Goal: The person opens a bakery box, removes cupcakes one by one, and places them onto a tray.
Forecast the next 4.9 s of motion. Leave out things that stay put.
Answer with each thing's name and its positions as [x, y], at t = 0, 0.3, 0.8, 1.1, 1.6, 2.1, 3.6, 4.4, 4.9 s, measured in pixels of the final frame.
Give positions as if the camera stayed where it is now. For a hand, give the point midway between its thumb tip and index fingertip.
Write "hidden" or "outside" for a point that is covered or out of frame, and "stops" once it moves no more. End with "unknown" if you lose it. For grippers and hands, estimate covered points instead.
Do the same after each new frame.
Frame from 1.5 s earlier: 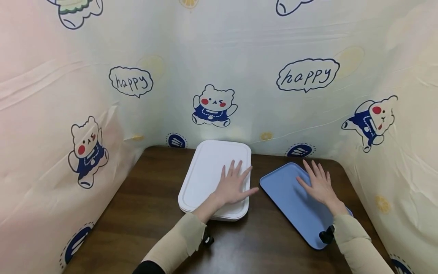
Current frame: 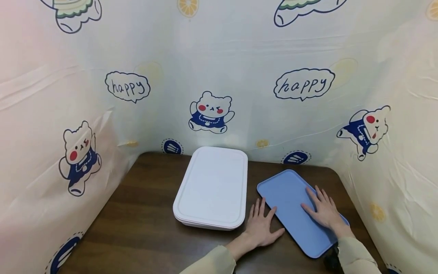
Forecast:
left hand: [275, 218] [275, 215] [271, 210] [270, 206] [270, 203] [271, 203] [275, 207] [275, 208] unknown
right hand: [299, 197] [299, 198] [300, 199] [300, 201] [302, 203] [301, 205] stops

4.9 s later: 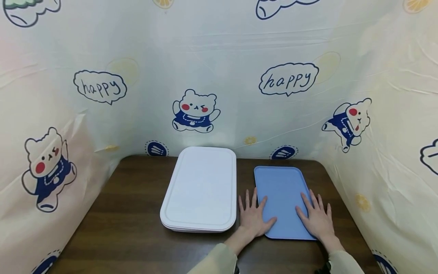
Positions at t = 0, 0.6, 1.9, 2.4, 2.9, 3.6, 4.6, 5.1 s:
right hand: [293, 202] [293, 202] [294, 193] [286, 188] [273, 181] [242, 178] [235, 177] [228, 180]

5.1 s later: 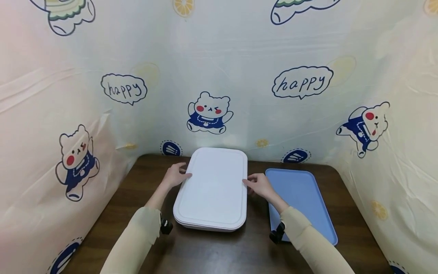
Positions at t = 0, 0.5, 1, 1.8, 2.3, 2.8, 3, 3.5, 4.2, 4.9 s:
white box lid: [212, 186] [212, 186] [209, 182] [203, 184] [197, 187] [184, 186] [175, 186] [166, 183] [151, 189] [147, 192]
left hand: [181, 169] [180, 168] [174, 167] [168, 173] [161, 175] [148, 175] [141, 175] [135, 176] [125, 178] [121, 185]
right hand: [239, 181] [238, 182] [236, 177] [231, 174] [225, 177] [210, 175] [202, 175] [187, 173] [166, 185] [161, 191]

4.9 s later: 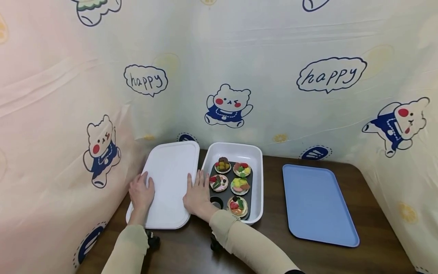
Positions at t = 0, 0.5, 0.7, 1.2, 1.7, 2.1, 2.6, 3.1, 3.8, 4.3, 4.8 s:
left hand: [141, 176] [140, 177] [137, 179] [136, 179] [142, 178] [152, 173] [159, 171] [187, 170] [206, 190] [209, 193] [205, 195]
right hand: [180, 183] [181, 183] [180, 183] [181, 182] [183, 182] [185, 179] [209, 171] [231, 164] [232, 164] [232, 170] [234, 168]

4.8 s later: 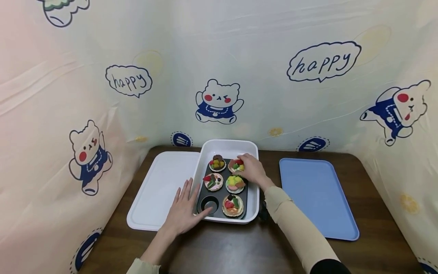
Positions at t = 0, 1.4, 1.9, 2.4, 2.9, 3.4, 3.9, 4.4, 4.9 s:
cupcake with red, green and yellow toppings: [237, 166] [241, 160] [240, 159] [243, 154] [252, 155] [268, 158] [284, 162] [303, 163] [318, 164]
right hand: [229, 166] [233, 161] [233, 159] [234, 155] [243, 154] [258, 157] [275, 160] [294, 162] [311, 163]

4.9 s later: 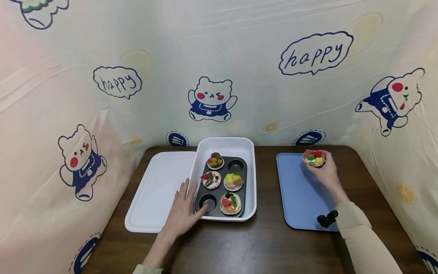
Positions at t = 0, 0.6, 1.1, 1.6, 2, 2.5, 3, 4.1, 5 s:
right hand: [308, 158] [314, 161] [311, 161] [306, 161] [307, 161] [298, 159] [279, 162] [241, 175] [226, 183]

